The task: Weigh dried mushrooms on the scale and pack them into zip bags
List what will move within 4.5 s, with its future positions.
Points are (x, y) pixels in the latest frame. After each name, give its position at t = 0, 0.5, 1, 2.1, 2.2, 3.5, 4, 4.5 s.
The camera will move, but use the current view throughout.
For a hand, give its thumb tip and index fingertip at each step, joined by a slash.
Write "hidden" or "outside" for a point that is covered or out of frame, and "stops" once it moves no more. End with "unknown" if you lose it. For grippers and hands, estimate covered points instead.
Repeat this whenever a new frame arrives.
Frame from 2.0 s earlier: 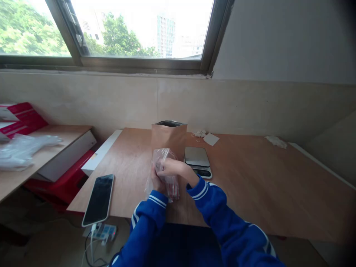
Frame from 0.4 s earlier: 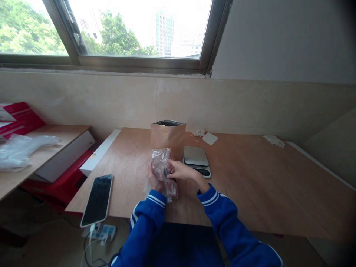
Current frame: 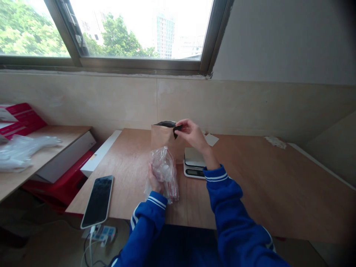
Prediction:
small dark dried mushroom piece: (176, 131) (179, 123) hidden hidden hidden hidden hidden hidden
left hand: (151, 164)/(155, 158) (151, 164)/(155, 158) (160, 164)/(163, 163) (154, 167)/(151, 168) (155, 168)/(148, 166) (134, 178)/(121, 170) (111, 189)/(87, 198) (120, 196)/(101, 199)
right hand: (175, 132)/(176, 127) (176, 124)/(173, 124) (175, 154)/(177, 148) (172, 178)/(173, 176) (181, 177)/(181, 175) (207, 181)/(203, 173) (205, 179)/(200, 174) (211, 177)/(209, 173)

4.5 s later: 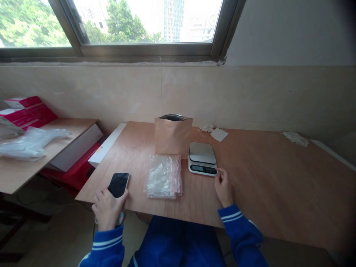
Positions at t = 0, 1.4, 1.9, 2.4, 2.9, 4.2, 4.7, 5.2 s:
left hand: (125, 188)/(107, 189) (172, 180)/(169, 170) (174, 183)/(172, 171) stops
right hand: (218, 174)/(216, 170) (177, 120)/(175, 121) (171, 130)/(168, 130) (172, 123)/(171, 125) (204, 142)/(206, 146) (234, 172)/(233, 169) (233, 171)/(230, 168) (232, 171)/(229, 168)

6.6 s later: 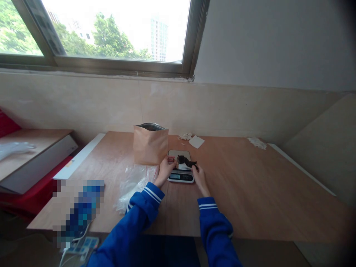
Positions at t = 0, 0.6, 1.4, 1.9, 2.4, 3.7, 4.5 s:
brown kraft paper pouch: (151, 144) (151, 144) (149, 144) hidden hidden (151, 152) (150, 146)
left hand: (177, 162)/(175, 158) (167, 146)/(169, 141) (146, 131)/(146, 136) unknown
right hand: (192, 164)/(190, 166) (192, 165)/(194, 163) (196, 166)/(198, 165) stops

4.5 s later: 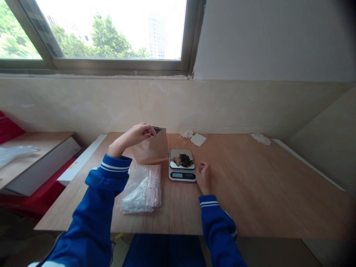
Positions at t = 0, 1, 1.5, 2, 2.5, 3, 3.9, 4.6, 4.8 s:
single clear zip bag: hidden hidden hidden hidden hidden hidden hidden (142, 182) (145, 168)
pale dried mushroom piece: hidden hidden (151, 137) (170, 143) (178, 157) (178, 152) stops
left hand: (149, 134)/(155, 136) (151, 145)/(157, 145) (153, 138)/(156, 138) (164, 140)/(165, 138) (176, 159)/(178, 157) (180, 154)/(181, 150) (153, 179)/(153, 174) (145, 177)/(145, 180) (150, 174)/(149, 174)
right hand: (198, 167)/(200, 164) (198, 166)/(200, 163) (198, 167)/(200, 163) (198, 164)/(199, 162) (198, 165)/(196, 163) (199, 164)/(197, 163) (198, 166)/(198, 164) (199, 165)/(197, 164) (185, 172)/(182, 170)

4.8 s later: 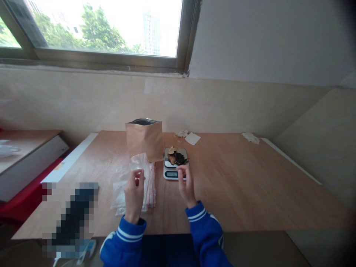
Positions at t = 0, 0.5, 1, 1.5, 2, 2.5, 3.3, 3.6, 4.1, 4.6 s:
single clear zip bag: (139, 168) (152, 176) (158, 162) (152, 163) (155, 165) (157, 178) (158, 170) (157, 171) (157, 171) (159, 175)
rounded dark dried mushroom piece: (177, 156) (177, 156) (177, 156) (177, 156) (177, 156) (177, 156) (177, 156) (178, 159) (181, 156) (166, 156)
long dark dried mushroom piece: (182, 160) (182, 160) (182, 160) (183, 160) (181, 154) (166, 173) (160, 184) (160, 185) (160, 186) (161, 188)
tan dried mushroom piece: (172, 159) (172, 159) (172, 159) (172, 159) (172, 159) (172, 159) (173, 158) (179, 159) (182, 156) hidden
left hand: (144, 173)/(143, 173) (163, 179)/(164, 183) (153, 167)/(153, 177) (152, 163)/(152, 173) (157, 165)/(157, 175) (156, 165)/(156, 176) (153, 166)/(155, 179) (152, 167)/(154, 179) (152, 167)/(155, 179) (156, 167)/(158, 179)
right hand: (180, 170)/(177, 169) (165, 180)/(162, 181) (185, 161)/(182, 162) (185, 163)/(184, 163) (183, 156)/(181, 155) (170, 159)/(168, 158) (170, 159)/(177, 151) (175, 158)/(178, 157) (180, 154)/(180, 155) (161, 149)/(164, 147)

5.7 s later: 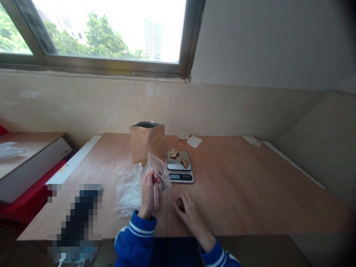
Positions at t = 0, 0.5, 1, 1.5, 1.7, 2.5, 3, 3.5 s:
single clear zip bag: (159, 172) (164, 177) (163, 178) (165, 180) (161, 179) (162, 178) (163, 181) (164, 183)
rounded dark dried mushroom piece: (180, 204) (159, 168) hidden hidden hidden hidden hidden hidden
long dark dried mushroom piece: (162, 186) (167, 192) (167, 193) stops
tan dried mushroom piece: (185, 163) (185, 162) (184, 162) (165, 161) (160, 170) (162, 173) hidden hidden
pale dried mushroom piece: (174, 154) (174, 154) (174, 154) (175, 153) (175, 152) (177, 151) (162, 161) (160, 165)
right hand: (175, 199)/(176, 202) (175, 153)/(172, 150) (183, 162)/(181, 160) (167, 157)/(165, 155) (170, 154)/(166, 152) (172, 151)/(171, 148) (160, 163)/(158, 159) (159, 169)/(154, 178)

